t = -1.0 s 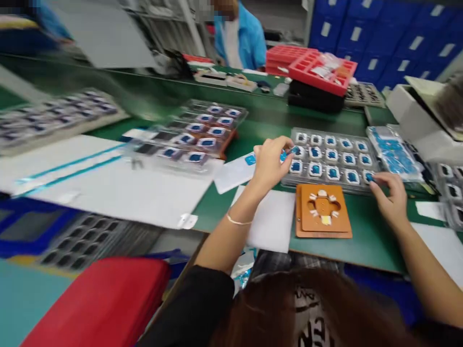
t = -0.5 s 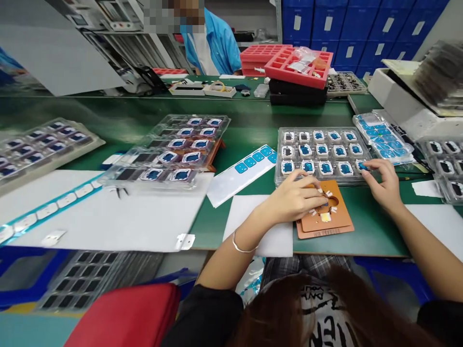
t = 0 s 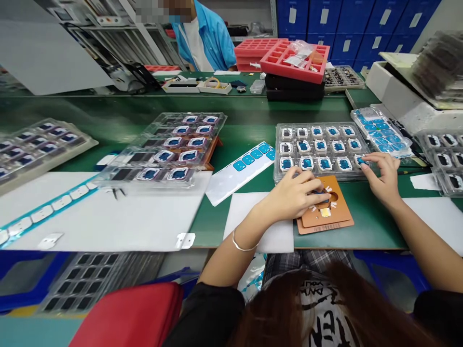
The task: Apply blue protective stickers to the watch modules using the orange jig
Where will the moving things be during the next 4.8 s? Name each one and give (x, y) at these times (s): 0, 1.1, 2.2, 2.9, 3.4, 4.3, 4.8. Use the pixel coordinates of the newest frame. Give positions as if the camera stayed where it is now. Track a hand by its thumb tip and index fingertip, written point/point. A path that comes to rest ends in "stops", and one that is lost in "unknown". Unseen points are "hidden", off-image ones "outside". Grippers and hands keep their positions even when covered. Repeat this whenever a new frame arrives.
white watch module: (287, 147) (288, 146) (333, 191) (320, 195) (320, 195) (344, 177) (298, 143)
left hand: (319, 197)/(331, 196) (321, 240)/(321, 208) (324, 218)/(321, 206) (327, 215)/(316, 186) (326, 211)/(311, 192) (326, 198)/(321, 195) (331, 217)/(320, 206)
right hand: (362, 164)/(362, 161) (286, 156)/(281, 151) (340, 197)/(336, 189) (326, 206)/(324, 194) (326, 207)/(328, 199) (351, 187)/(343, 170) (292, 150)/(292, 138)

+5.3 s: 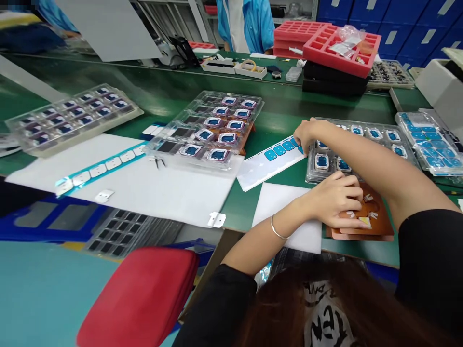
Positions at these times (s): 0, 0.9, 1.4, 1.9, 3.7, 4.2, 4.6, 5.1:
blue protective sticker: (301, 147) (305, 148) (313, 135) (361, 202) (349, 205) stops
right hand: (299, 157)/(301, 146) (305, 155)/(305, 143) (306, 148)/(311, 137) (376, 204)/(372, 212) unknown

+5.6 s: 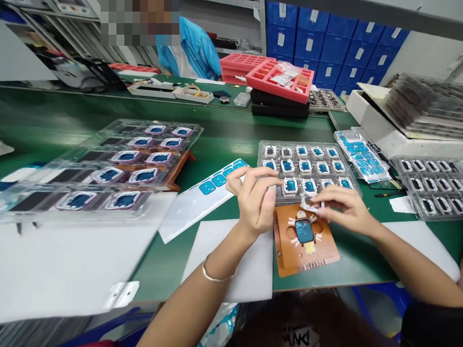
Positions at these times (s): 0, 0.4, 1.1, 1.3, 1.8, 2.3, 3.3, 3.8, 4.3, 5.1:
white watch module: (310, 203) (318, 215) (315, 218) (307, 231) (305, 231) (305, 230) (333, 219) (339, 182) (287, 149) (286, 150)
left hand: (272, 190)/(284, 188) (299, 235)/(300, 231) (306, 237)/(304, 224) (310, 242)/(303, 218) (312, 250)/(305, 216) (311, 246)/(305, 219) (314, 247)/(314, 223) (316, 252)/(313, 236) (318, 250)/(303, 236) (318, 249)/(305, 238)
right hand: (318, 208)/(311, 204) (324, 228)/(322, 227) (323, 230)/(320, 216) (317, 241)/(314, 226) (312, 242)/(309, 227) (312, 241)/(309, 226) (350, 231)/(325, 203) (345, 183)/(328, 176) (285, 150)/(285, 147) (270, 146)/(274, 141)

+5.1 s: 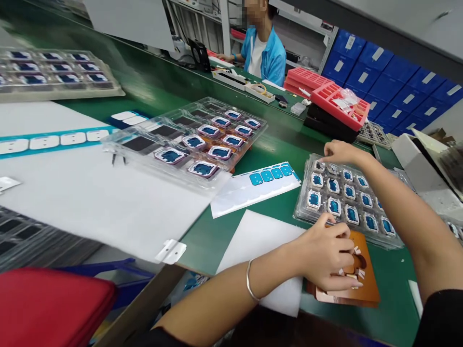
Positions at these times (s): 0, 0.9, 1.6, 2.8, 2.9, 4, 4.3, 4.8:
blue protective sticker: (287, 170) (287, 170) (286, 172) (368, 261) (364, 262) (362, 266) (356, 263) (354, 263)
left hand: (364, 285)/(343, 266) (362, 288)/(347, 269) (359, 285)/(346, 268) (353, 253)/(344, 256) (352, 257)/(343, 258) (361, 300)/(357, 272) (347, 310)/(359, 277) (338, 298)/(355, 275)
right hand: (319, 161)/(322, 158) (288, 177)/(278, 169) (288, 181)/(281, 170) (372, 268)/(364, 271) (368, 272)/(358, 270) (374, 256)/(363, 258) (340, 188)/(330, 184) (317, 170)/(314, 165)

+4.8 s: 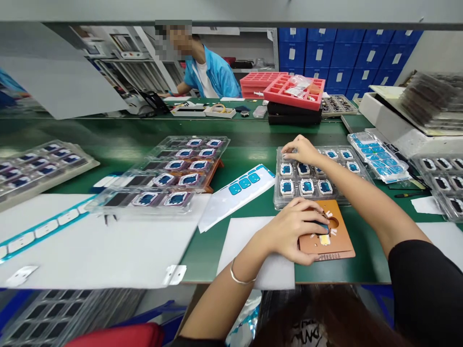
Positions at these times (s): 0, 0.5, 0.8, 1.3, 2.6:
white watch module: (287, 154) (332, 203) (336, 198) (336, 203) (356, 206)
left hand: (320, 259)/(331, 236) (329, 253)/(331, 234) (328, 252)/(329, 234) (326, 232)/(319, 218) (335, 246)/(334, 194)
right hand: (286, 159)/(282, 155) (341, 215)/(334, 214) (341, 214)/(336, 215) (336, 218)/(333, 212) (356, 232)/(344, 203)

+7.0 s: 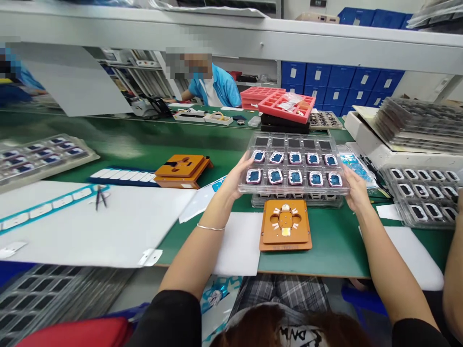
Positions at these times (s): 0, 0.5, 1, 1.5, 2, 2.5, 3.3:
blue protective sticker: (217, 186) (217, 186) (217, 186) (221, 185) (224, 184) (227, 183) (256, 185)
clear tray of purple watch modules: (294, 167) (190, 152) (168, 168) stops
clear tray of white watch modules: (294, 175) (193, 160) (171, 175) hidden hidden hidden hidden
left hand: (256, 160)/(257, 150) (150, 166)/(147, 153) (143, 178)/(132, 167) (243, 188)/(228, 178) (233, 183)/(229, 178) (228, 182)/(224, 179) (247, 191)/(253, 190)
right hand: (342, 168)/(338, 164) (345, 168)/(328, 176) (337, 172)/(321, 183) (335, 175)/(323, 183) (334, 176)/(324, 183) (332, 178)/(323, 184) (323, 183)/(319, 184)

